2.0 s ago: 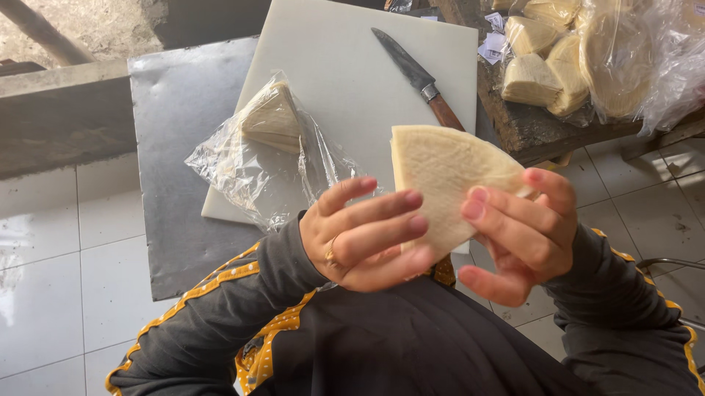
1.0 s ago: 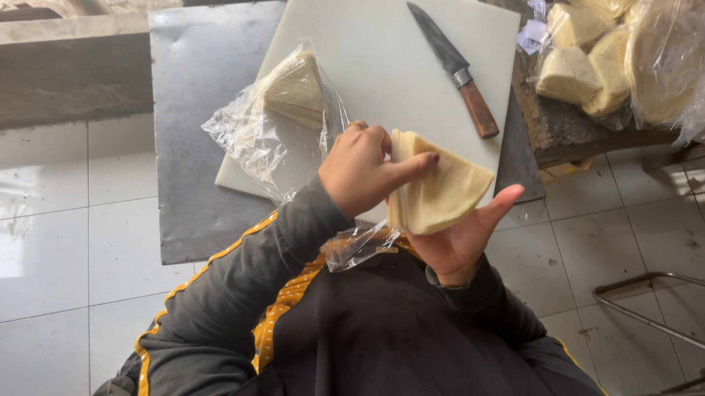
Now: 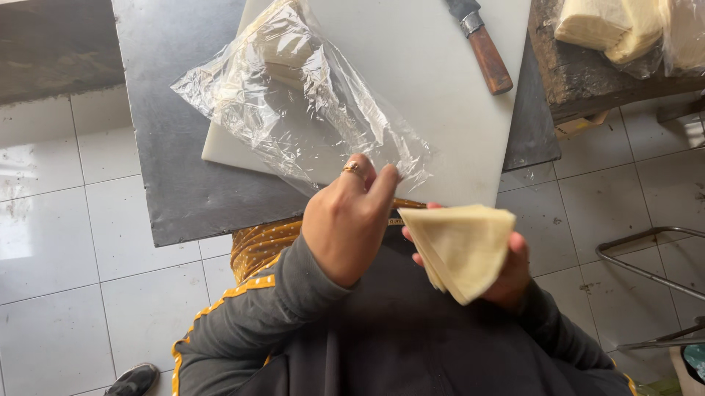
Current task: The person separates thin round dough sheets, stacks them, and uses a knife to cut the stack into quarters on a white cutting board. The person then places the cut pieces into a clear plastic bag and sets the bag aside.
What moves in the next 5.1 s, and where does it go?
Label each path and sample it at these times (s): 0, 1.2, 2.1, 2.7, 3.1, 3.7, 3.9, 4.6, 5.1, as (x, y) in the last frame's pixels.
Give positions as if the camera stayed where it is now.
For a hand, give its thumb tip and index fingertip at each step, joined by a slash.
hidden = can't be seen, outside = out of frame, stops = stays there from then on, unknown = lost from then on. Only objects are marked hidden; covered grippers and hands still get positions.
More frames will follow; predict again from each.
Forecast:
stack of quarter-cut dough sheets: (460, 249) (281, 124) (265, 96) (260, 101) (264, 102) (256, 116) (256, 107) (267, 116) (259, 116)
clear plastic bag: (303, 105) (268, 115) (282, 114) (281, 117) (290, 120) (293, 121) (290, 119) (285, 122) (280, 118)
left hand: (380, 191)/(386, 181) (354, 212)/(352, 206) (386, 229)/(383, 226) (377, 239)/(375, 229) (392, 243)/(386, 235) (395, 243)/(397, 231) (397, 246)/(398, 234) (407, 240)/(414, 230) (406, 232)/(407, 226)
right hand: (522, 234)/(437, 209) (314, 102)/(280, 108) (295, 64)/(265, 71) (288, 76)/(266, 73) (285, 75)/(267, 80) (275, 96)/(267, 97) (279, 94)/(267, 98) (322, 146)/(306, 118) (291, 141)/(257, 125)

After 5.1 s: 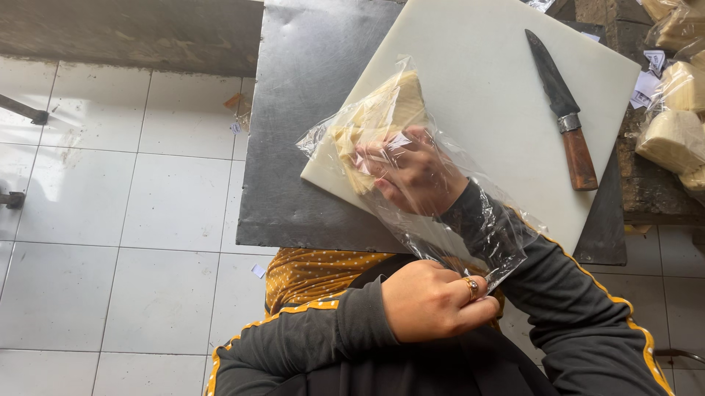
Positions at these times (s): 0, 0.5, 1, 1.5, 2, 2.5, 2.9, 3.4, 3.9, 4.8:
stack of quarter-cut dough sheets: (361, 152) (356, 151) (354, 147) (356, 145) (355, 160) (350, 144) (353, 138) (361, 132) (372, 160) (385, 169)
clear plastic bag: (410, 176) (406, 176) (405, 169) (409, 170) (408, 181) (420, 178) (426, 177) (425, 180) (426, 181) (446, 194)
left hand: (478, 310)/(482, 306) (478, 311)/(476, 305) (464, 301)/(466, 296) (460, 308)/(466, 302) (462, 320)/(474, 310) (331, 150)/(325, 133) (311, 144)/(313, 143) (302, 143)/(304, 141) (305, 144)/(308, 138) (389, 89)/(384, 78)
right hand: (380, 182)/(357, 159) (360, 167)/(352, 141) (349, 164)/(336, 134) (350, 159)/(342, 119) (374, 189)/(361, 147) (372, 186)/(355, 154) (366, 186)/(355, 146) (362, 174)/(332, 143) (392, 203)/(369, 183) outside

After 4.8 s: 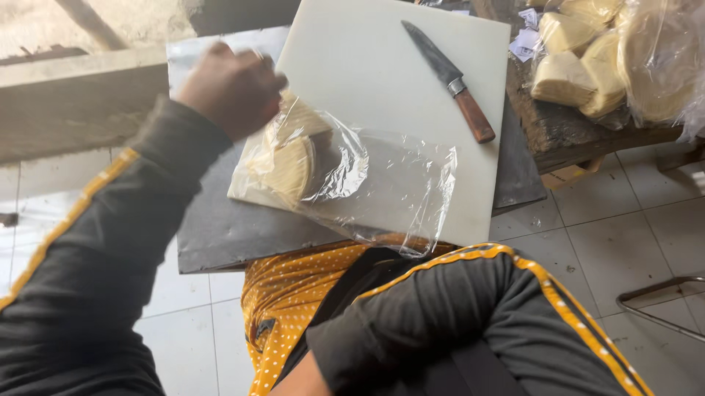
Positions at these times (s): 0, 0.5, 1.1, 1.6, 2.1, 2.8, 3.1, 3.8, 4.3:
stack of quarter-cut dough sheets: (282, 171) (282, 171) (300, 172) (300, 169) (301, 178) (404, 193) (427, 204) (528, 175) (577, 102)
stack of quarter-cut dough sheets: (297, 117) (297, 117) (302, 120) (307, 115) (298, 120) (368, 117) (387, 139) (485, 103) (538, 34)
clear plastic bag: (347, 176) (347, 176) (346, 154) (350, 153) (341, 153) (386, 162) (406, 173) (504, 144) (563, 68)
left hand: (278, 100)/(269, 93) (292, 142)/(278, 128) (318, 152)/(266, 142) (317, 136)/(280, 147) (295, 141)/(276, 137) (359, 156)/(364, 129) (401, 167)/(379, 156) (514, 112)/(502, 83) (547, 49)/(551, 40)
right hand: outside outside (321, 224)/(347, 161) (300, 216)/(335, 153) (301, 221)/(331, 152) (457, 181)/(407, 116) (442, 178)/(415, 158) (527, 160)/(489, 139) (645, 112)/(587, 90)

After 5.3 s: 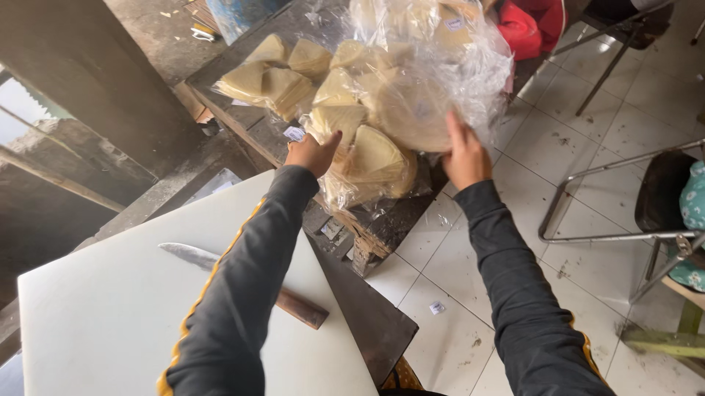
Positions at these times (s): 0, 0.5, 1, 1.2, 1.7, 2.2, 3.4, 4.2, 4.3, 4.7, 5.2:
stack of quarter-cut dough sheets: (377, 160) (362, 164) stops
stack of quarter-cut dough sheets: (336, 123) (314, 142) stops
clear plastic bag: (361, 156) (322, 206) stops
round dough sheets in labeled plastic bag: (413, 108) (423, 10) (182, 245) outside outside outside outside stops
white cutting board: (187, 319) (187, 319) (187, 319) (187, 319) (187, 319) (187, 319) outside outside outside outside outside
knife with wooden handle: (251, 280) (251, 280) (251, 280) (251, 280) (251, 280) hidden (183, 304) (272, 350) (268, 362) (242, 261) (266, 225)
left hand: (340, 127)/(307, 136) (197, 339)/(186, 321) outside outside/(128, 393) outside/(111, 389) outside outside outside outside outside outside
right hand: (453, 146)/(449, 109) outside (277, 208)/(258, 203) outside (198, 373)/(199, 338) (212, 321)/(212, 302) (240, 310)/(227, 286) outside/(325, 362) outside/(322, 387) (295, 271)/(294, 240) (306, 253)/(322, 235)

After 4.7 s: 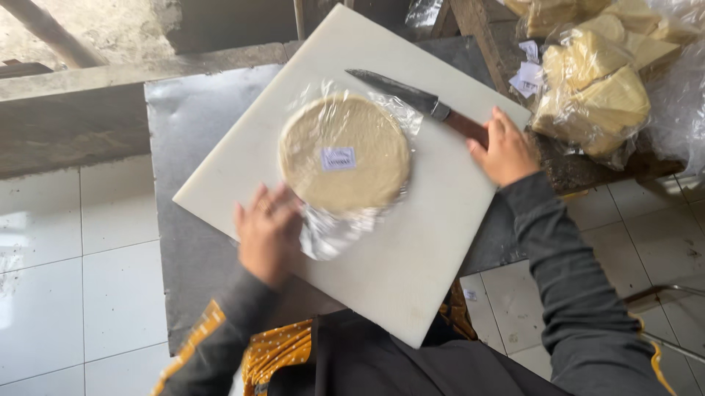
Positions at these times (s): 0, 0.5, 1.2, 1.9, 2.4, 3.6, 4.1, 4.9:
round dough sheets in labeled plastic bag: (344, 156) (344, 156) (344, 156) (344, 156) (344, 156) (324, 212) (347, 227) (341, 203)
knife with wooden handle: (432, 108) (471, 98) (430, 116) (423, 122) stops
left hand: (297, 222)/(300, 208) (284, 191)/(289, 167) (243, 157)/(247, 144) (244, 158)/(245, 142) (244, 158)/(247, 139) (372, 245)/(374, 218) (467, 290)/(468, 268) (281, 195)/(282, 206)
right hand: (470, 142)/(490, 120) (485, 138)/(511, 135) (445, 168)/(470, 165) (442, 175)/(464, 165) (442, 175)/(464, 151) (381, 245)/(375, 238) (301, 244)/(294, 158) (387, 281)/(348, 236)

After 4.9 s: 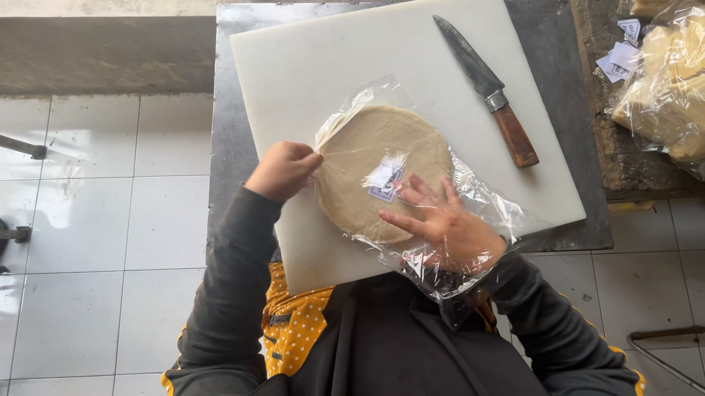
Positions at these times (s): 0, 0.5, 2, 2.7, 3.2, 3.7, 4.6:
round dough sheets in labeled plastic bag: (382, 174) (394, 141) (382, 167) (370, 155) (375, 151) (392, 66) (349, 112)
left hand: (321, 156)/(320, 167) (440, 79)/(429, 60) (500, 276)/(500, 266) (445, 254)/(458, 234) (300, 126)/(284, 139) (338, 77)/(324, 81) (400, 134)/(394, 134)
right hand: (411, 264)/(381, 210) (431, 171)/(426, 160) (356, 203)/(354, 114) (356, 182)/(326, 160) (393, 213)/(358, 183) (432, 102)/(432, 89) (394, 121)/(393, 93)

